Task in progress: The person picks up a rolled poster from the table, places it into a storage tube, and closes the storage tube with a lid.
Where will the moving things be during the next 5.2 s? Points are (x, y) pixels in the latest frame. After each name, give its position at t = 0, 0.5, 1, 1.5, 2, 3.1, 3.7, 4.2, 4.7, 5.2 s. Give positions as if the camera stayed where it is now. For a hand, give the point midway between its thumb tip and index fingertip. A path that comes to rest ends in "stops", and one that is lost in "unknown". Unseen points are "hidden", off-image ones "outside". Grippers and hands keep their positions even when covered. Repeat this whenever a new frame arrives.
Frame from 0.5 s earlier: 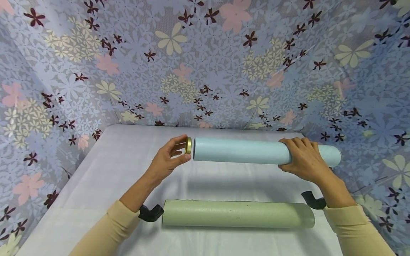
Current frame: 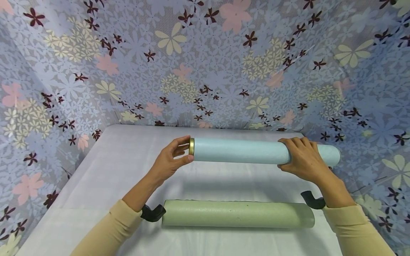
light blue storage tube: (266, 152) (266, 152) (265, 152) (266, 153) (266, 153) (260, 152) (249, 154) (243, 162) (238, 171) (234, 177)
left hand: (197, 147) (198, 148) (199, 150) (201, 153) (201, 151) (200, 145) (205, 153) (201, 160) (198, 170) (195, 175)
right hand: (283, 154) (283, 154) (282, 154) (282, 154) (283, 153) (277, 152) (268, 155) (259, 162) (254, 171) (251, 178)

